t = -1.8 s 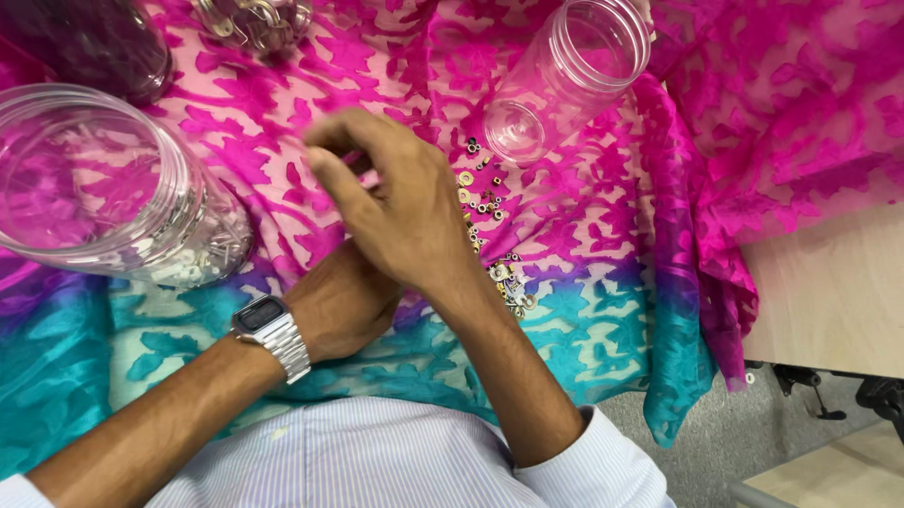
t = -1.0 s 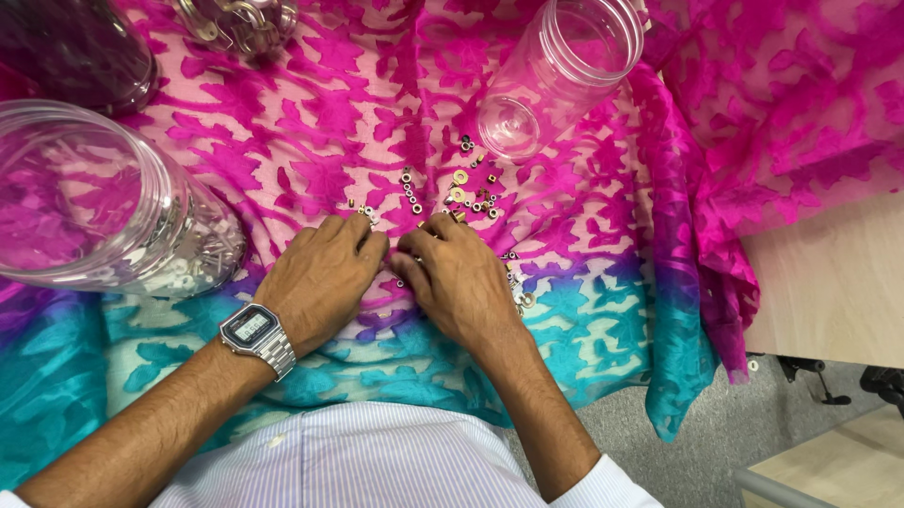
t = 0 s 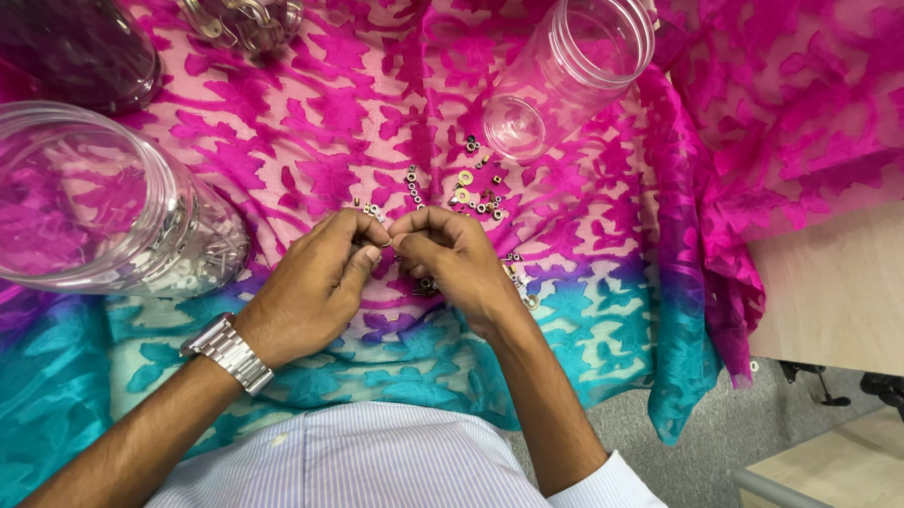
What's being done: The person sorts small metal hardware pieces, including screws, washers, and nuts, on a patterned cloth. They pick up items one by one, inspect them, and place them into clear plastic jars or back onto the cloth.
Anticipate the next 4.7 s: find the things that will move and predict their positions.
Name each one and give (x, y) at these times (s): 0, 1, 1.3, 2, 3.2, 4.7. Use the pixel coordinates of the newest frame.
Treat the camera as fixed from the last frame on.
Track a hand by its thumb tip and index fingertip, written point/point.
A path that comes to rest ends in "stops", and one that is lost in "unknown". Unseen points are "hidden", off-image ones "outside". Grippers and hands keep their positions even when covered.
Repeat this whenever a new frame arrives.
small bunch of metal screws: (391, 243) hidden hidden hidden (318, 309) hidden
left hand: (375, 249)/(380, 237) (363, 270)/(384, 266) (360, 267)/(378, 275) (371, 250)/(345, 261) (333, 291)/(343, 300) (317, 263)/(334, 246)
right hand: (399, 241)/(390, 236) (341, 225)/(332, 214) (356, 236)/(357, 224) (353, 210)/(329, 210) outside (117, 142)/(112, 103)

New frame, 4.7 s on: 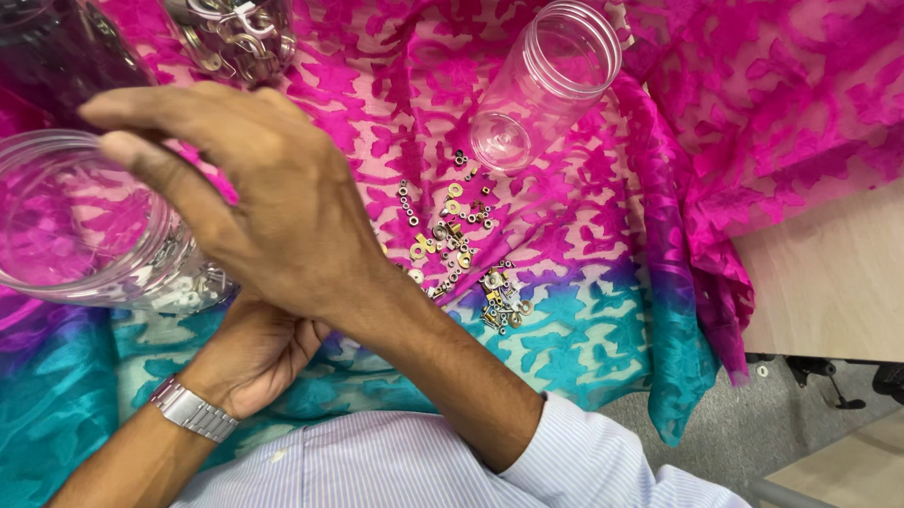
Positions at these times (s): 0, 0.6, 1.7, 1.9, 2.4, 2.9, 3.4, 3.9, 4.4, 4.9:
left hand: (315, 275)/(330, 259) (300, 258)/(328, 257) (296, 275)/(316, 247) (278, 253)/(315, 245) (269, 244)/(313, 242) (291, 272)/(303, 251) (304, 268)/(318, 236) (297, 258)/(313, 236) (279, 262)/(310, 246) (304, 259)/(318, 218)
right hand: (128, 160)/(124, 126) (327, 277)/(329, 269) (296, 278)/(282, 241) (294, 279)/(295, 256) (274, 258)/(312, 251) (25, 189)/(72, 124) (313, 293)/(313, 265) (281, 231)/(276, 209) (177, 173)/(152, 155) (431, 236)/(445, 210)

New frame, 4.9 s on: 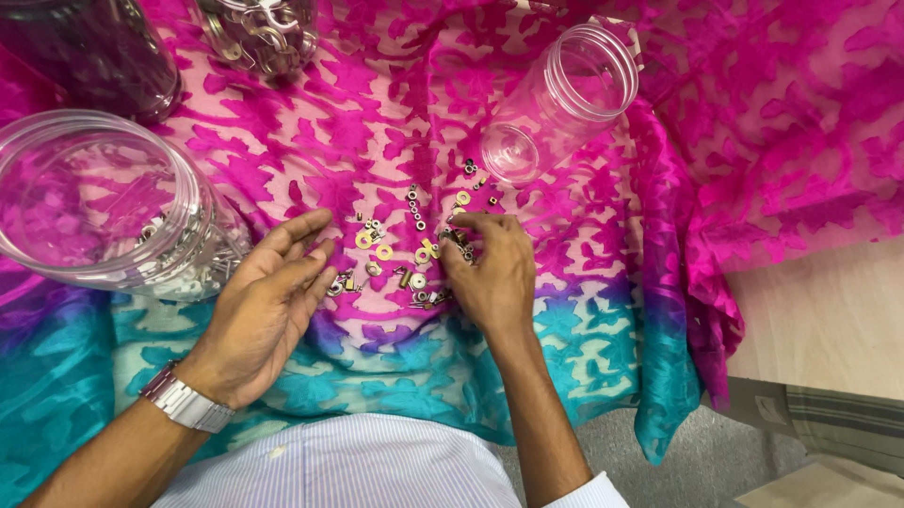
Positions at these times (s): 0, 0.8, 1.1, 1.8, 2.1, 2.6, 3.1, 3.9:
brass cylindrical spacer: (404, 278) (404, 278) (404, 278) (404, 278) (410, 270) (136, 110) hidden hidden
left hand: (315, 258)/(329, 217) (321, 263)/(324, 216) (331, 270)/(333, 221) (343, 291)/(350, 246) (353, 314)/(361, 261) (355, 334)/(363, 307) (358, 335)/(362, 307) (346, 320)/(372, 272)
right hand: (439, 243)/(455, 218) (435, 246)/(444, 243) (439, 245)/(447, 244) (407, 293)/(413, 265) (400, 278)/(411, 261) (147, 174)/(187, 138) (119, 190)/(163, 154) (433, 263)/(448, 242)

